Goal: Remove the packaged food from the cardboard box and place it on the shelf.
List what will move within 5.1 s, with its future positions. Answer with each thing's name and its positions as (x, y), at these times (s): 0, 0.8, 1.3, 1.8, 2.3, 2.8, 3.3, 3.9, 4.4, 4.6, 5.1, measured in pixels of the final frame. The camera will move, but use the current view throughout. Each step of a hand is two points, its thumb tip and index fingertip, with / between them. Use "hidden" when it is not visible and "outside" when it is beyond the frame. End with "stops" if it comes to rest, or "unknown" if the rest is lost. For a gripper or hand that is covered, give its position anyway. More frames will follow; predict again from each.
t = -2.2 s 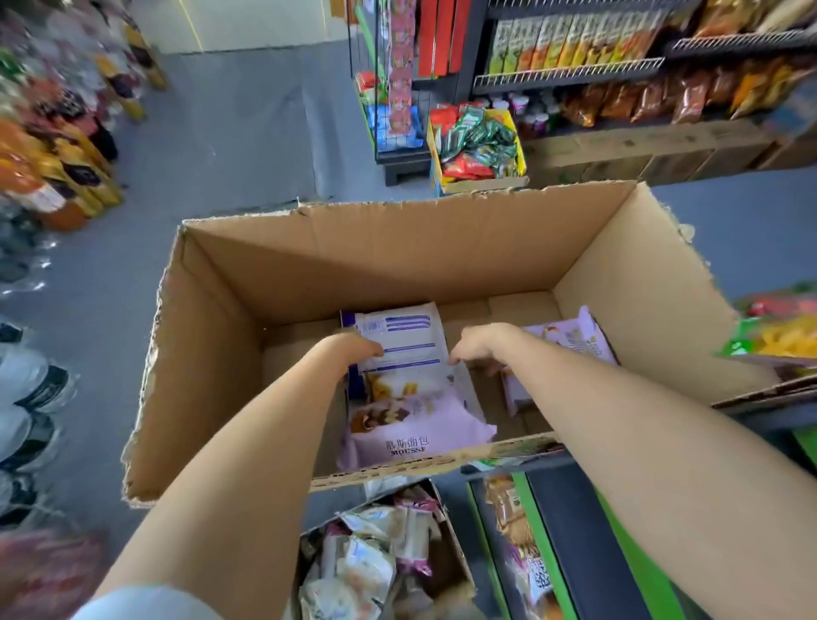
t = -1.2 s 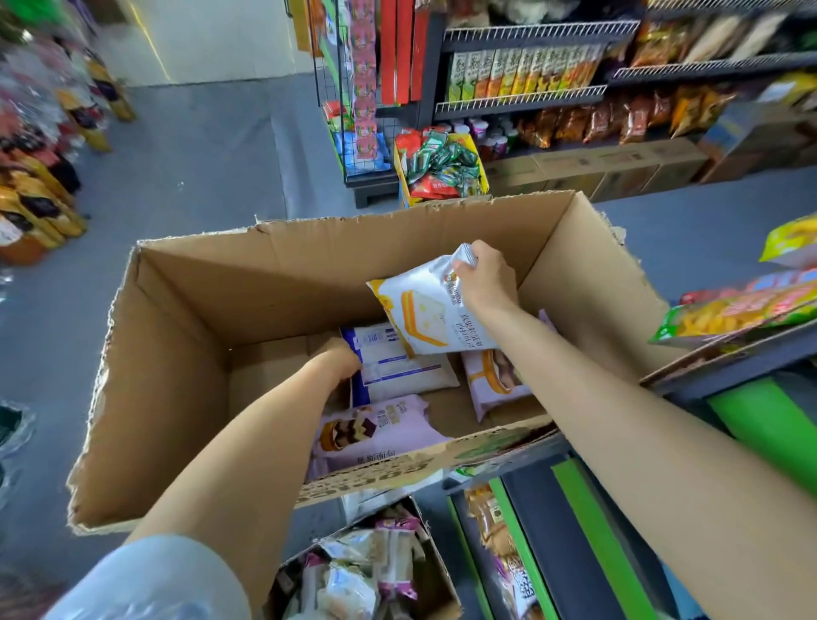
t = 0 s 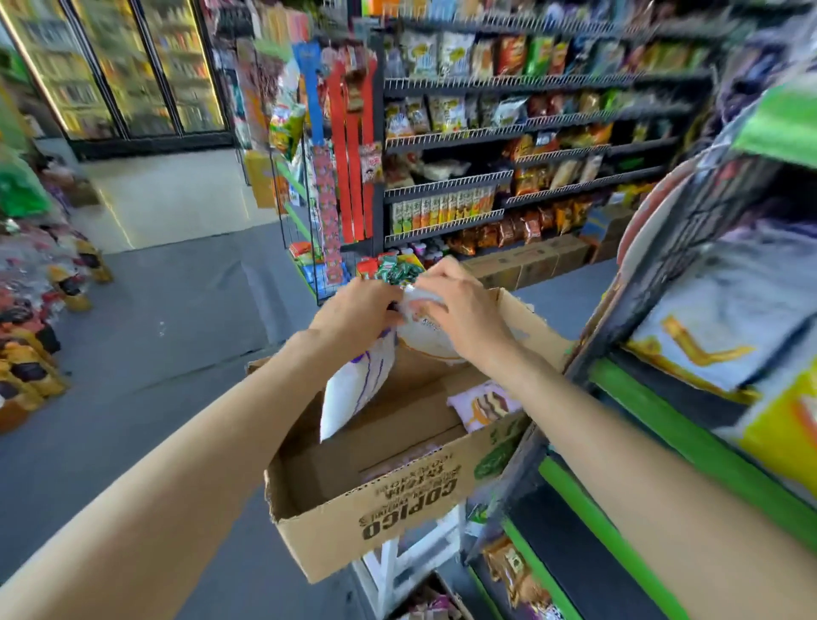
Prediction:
white and yellow bread packet: (428, 327) (699, 344) (731, 315) (759, 321) outside stops
white and blue blueberry bread packet: (357, 380) (546, 391) (574, 384) (587, 385) (666, 370) (718, 403) (778, 316) (700, 338) (686, 340) (689, 338) (702, 332)
left hand: (399, 309)/(394, 303) (607, 289)/(590, 299) (624, 283)/(619, 284) (645, 284)/(642, 286) (634, 275)/(655, 268) (808, 362)/(780, 276) (739, 253)/(687, 256) (695, 324)/(728, 253) (662, 330)/(713, 268) (672, 342)/(714, 276) (552, 354)/(557, 355)
right hand: (421, 298)/(413, 290) (695, 342)/(725, 348) (765, 317)/(776, 317) (734, 339)/(697, 305) (668, 363)/(664, 315) (727, 401)/(737, 356) outside/(813, 343) (698, 355)/(723, 332) (713, 375)/(752, 324) (746, 345)/(767, 295) (602, 372)/(593, 367)

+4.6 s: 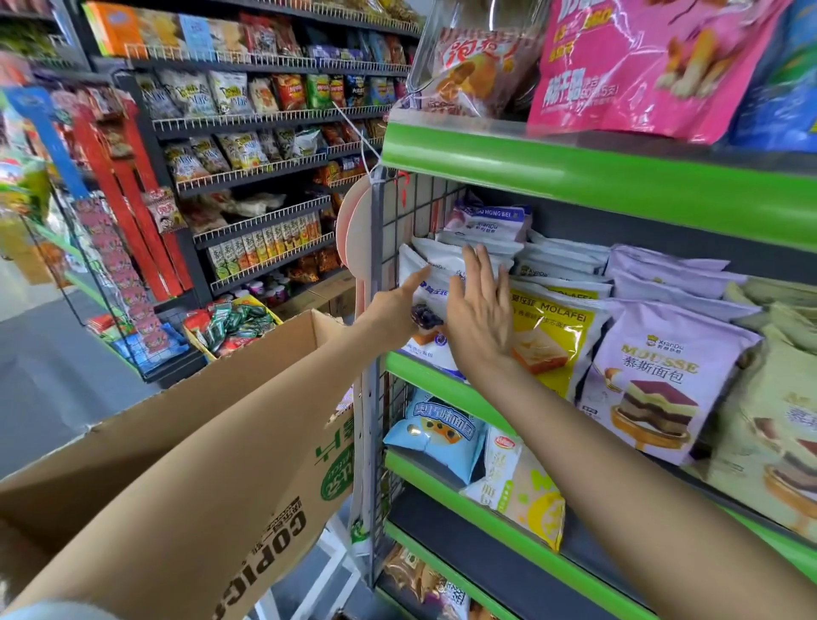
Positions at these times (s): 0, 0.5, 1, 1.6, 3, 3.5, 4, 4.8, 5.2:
lilac mousse bread packet: hidden hidden (250, 514) (250, 514) (79, 493) (285, 522) (787, 570) outside outside
lilac mousse bread packet: (313, 423) (313, 423) (313, 423) (313, 423) (190, 401) (430, 379) outside outside outside
left hand: (412, 322)/(426, 263) (321, 362)/(330, 361) (267, 412)/(265, 418) (262, 461)/(254, 464) (138, 406)/(161, 385) (357, 370)/(355, 376) (764, 390)/(741, 402) outside outside
right hand: (458, 310)/(459, 269) (355, 366)/(353, 363) (302, 406)/(304, 405) (295, 439)/(297, 437) (205, 349)/(217, 361) (439, 346)/(439, 348) outside outside outside

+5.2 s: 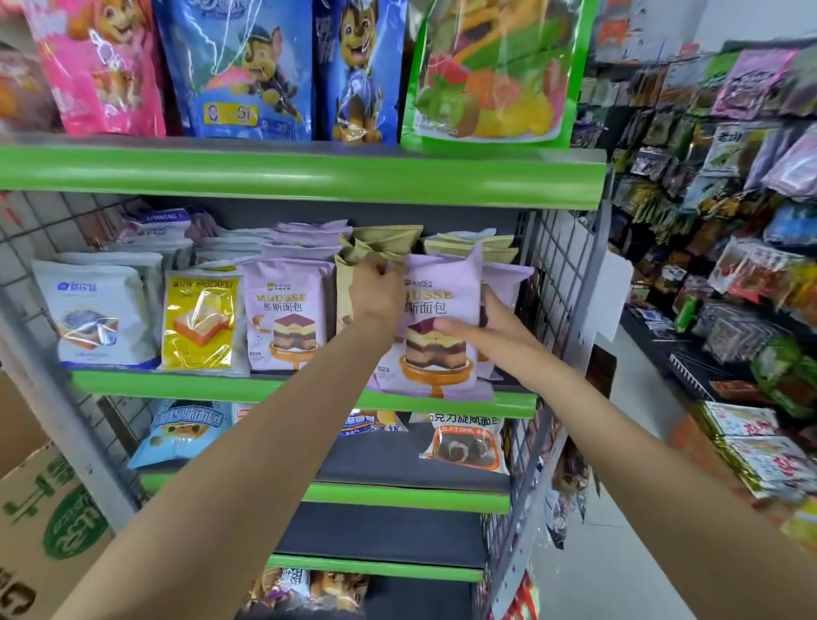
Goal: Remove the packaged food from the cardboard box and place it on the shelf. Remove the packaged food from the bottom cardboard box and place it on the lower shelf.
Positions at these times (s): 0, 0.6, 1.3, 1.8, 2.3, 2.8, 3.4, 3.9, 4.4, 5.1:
lilac mousse bread packet: (434, 326) (469, 335) (461, 334) (441, 346) hidden hidden hidden hidden hidden hidden
white and gold bread pouch: hidden hidden hidden hidden outside outside outside outside (249, 588) (239, 506)
white and gold bread pouch: hidden hidden hidden hidden outside outside outside outside (260, 519) (260, 446)
left hand: (396, 259)/(392, 276) (450, 329)/(468, 270) (403, 305)/(413, 276) (133, 468)/(137, 480) outside outside outside outside (190, 569)/(201, 574) (199, 484)/(206, 489)
right hand: (443, 318)/(448, 291) (466, 350)/(488, 304) (458, 332)/(452, 296) (201, 472)/(202, 470) outside outside outside outside (265, 503)/(262, 510) (261, 449)/(266, 437)

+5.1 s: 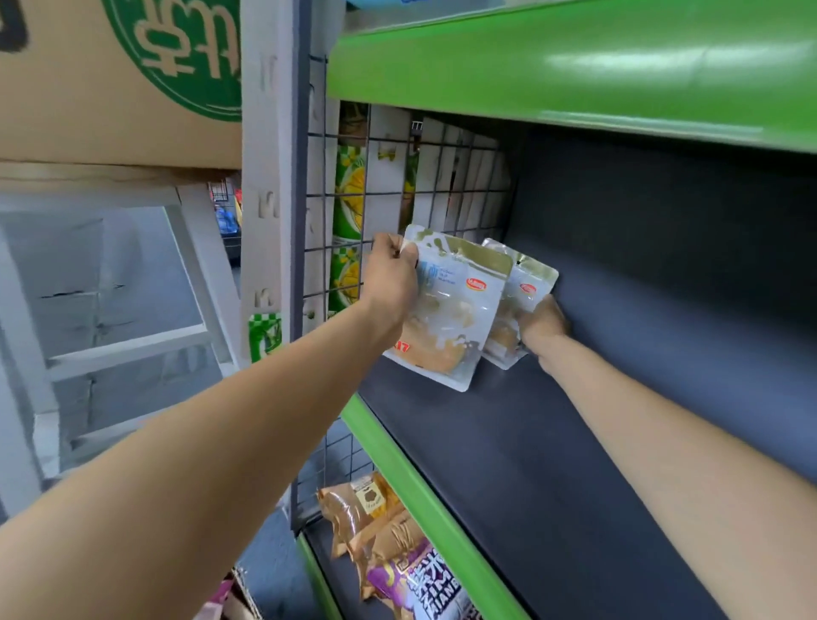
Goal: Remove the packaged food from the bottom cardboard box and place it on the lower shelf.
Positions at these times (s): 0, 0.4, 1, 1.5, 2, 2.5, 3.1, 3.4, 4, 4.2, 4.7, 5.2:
white and gold bread pouch: (447, 307) (478, 304) (470, 315) (469, 302) stops
white and gold bread pouch: (517, 300) (549, 279) (532, 292) stops
pink and white bread packet: outside outside outside outside outside outside (260, 582) (530, 417) (546, 373) (548, 379) (592, 342) (581, 349)
left hand: (405, 244)/(410, 254) (434, 235)/(440, 240) (433, 333)/(439, 298) outside/(93, 593) outside outside outside/(211, 524) (546, 453)/(468, 382) (539, 449)/(529, 306) (578, 412)/(505, 342) (524, 428)/(490, 317) (514, 400)/(493, 315)
right hand: (514, 309)/(529, 304) (462, 327)/(478, 289) (462, 329)/(523, 286) (154, 582)/(150, 560) outside outside outside/(250, 522) (521, 456)/(511, 399) (595, 374)/(596, 327) (580, 379)/(573, 353) (573, 332)/(614, 313) (565, 338)/(616, 345)

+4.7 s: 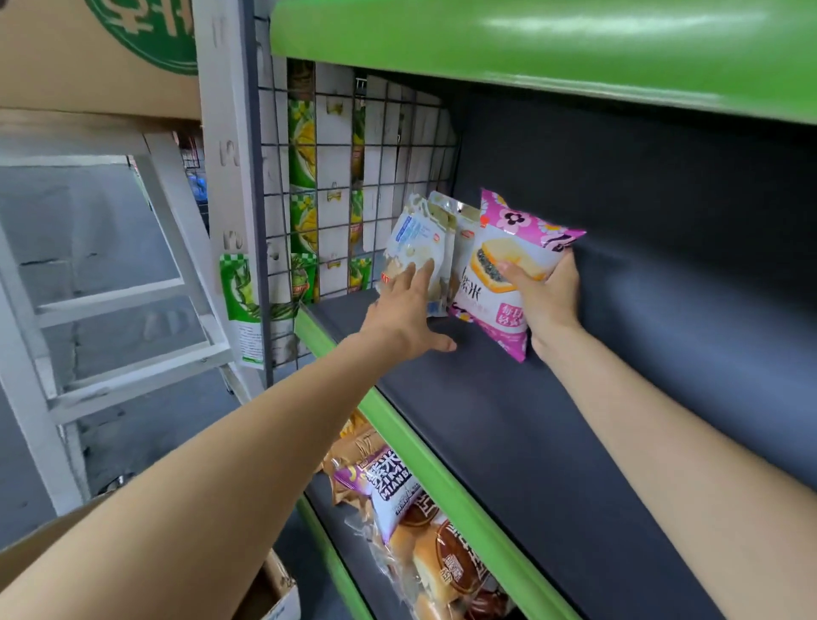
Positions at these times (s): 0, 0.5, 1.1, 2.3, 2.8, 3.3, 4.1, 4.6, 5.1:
white chocolate bun pouch: hidden hidden hidden outside (117, 491) (319, 295) (370, 266) (398, 228) (395, 245)
white chocolate bun pouch: hidden hidden hidden outside outside (123, 389) (268, 300) (330, 262) (350, 267)
left hand: (454, 343)/(429, 255) (451, 325)/(436, 256) (337, 322)/(349, 319) outside outside (86, 280)/(81, 294) (246, 223)/(241, 232) (285, 213)/(265, 177) (309, 321)/(326, 274)
right hand: (494, 264)/(530, 248) (496, 274)/(541, 281) (392, 321)/(382, 312) outside (137, 487)/(145, 496) (344, 290)/(346, 277) (372, 256)/(408, 247) (358, 255)/(361, 247) (344, 296)/(371, 279)

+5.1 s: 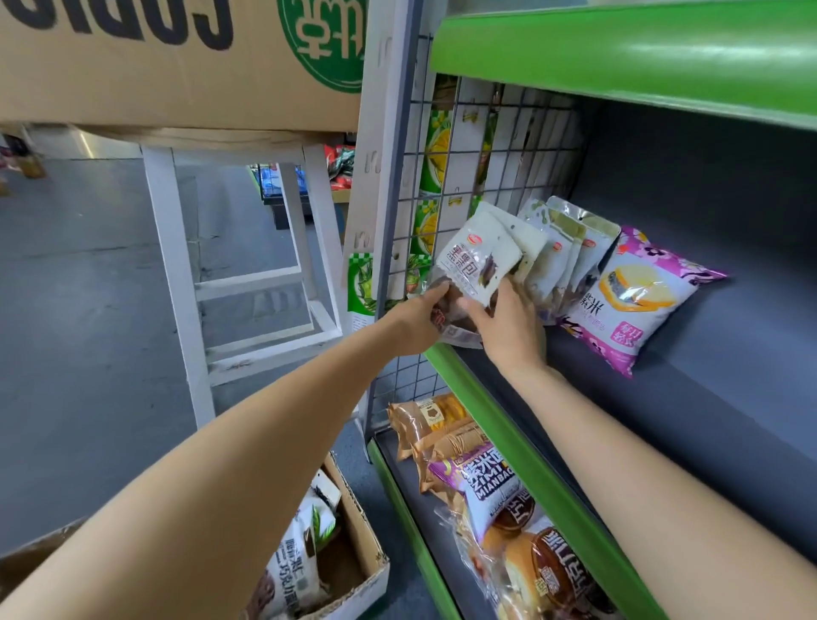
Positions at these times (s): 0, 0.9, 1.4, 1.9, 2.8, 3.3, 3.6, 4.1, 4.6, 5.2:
white and gold bread pouch: (207, 587) (207, 587) (212, 592) (210, 561) (301, 398) (733, 370) (741, 351) (768, 376) stops
white chocolate bun pouch: hidden hidden outside outside (143, 511) (613, 378) (634, 338) (637, 365) (729, 355) (706, 373)
left hand: (429, 322)/(445, 276) (225, 477)/(241, 462) (162, 615)/(147, 554) (85, 606)/(66, 588) (82, 430)/(95, 472) (608, 278)/(603, 312) (635, 278)/(628, 301) (609, 295)/(634, 308) (665, 367)/(655, 321) (644, 404)/(654, 341)
right hand: (462, 300)/(487, 284) (285, 470)/(282, 461) (207, 575)/(221, 572) (215, 540)/(212, 527) (330, 397)/(321, 384) outside/(790, 359) (803, 354)/(783, 347) (758, 356)/(776, 340) (723, 375)/(752, 358) (674, 425)/(729, 385)

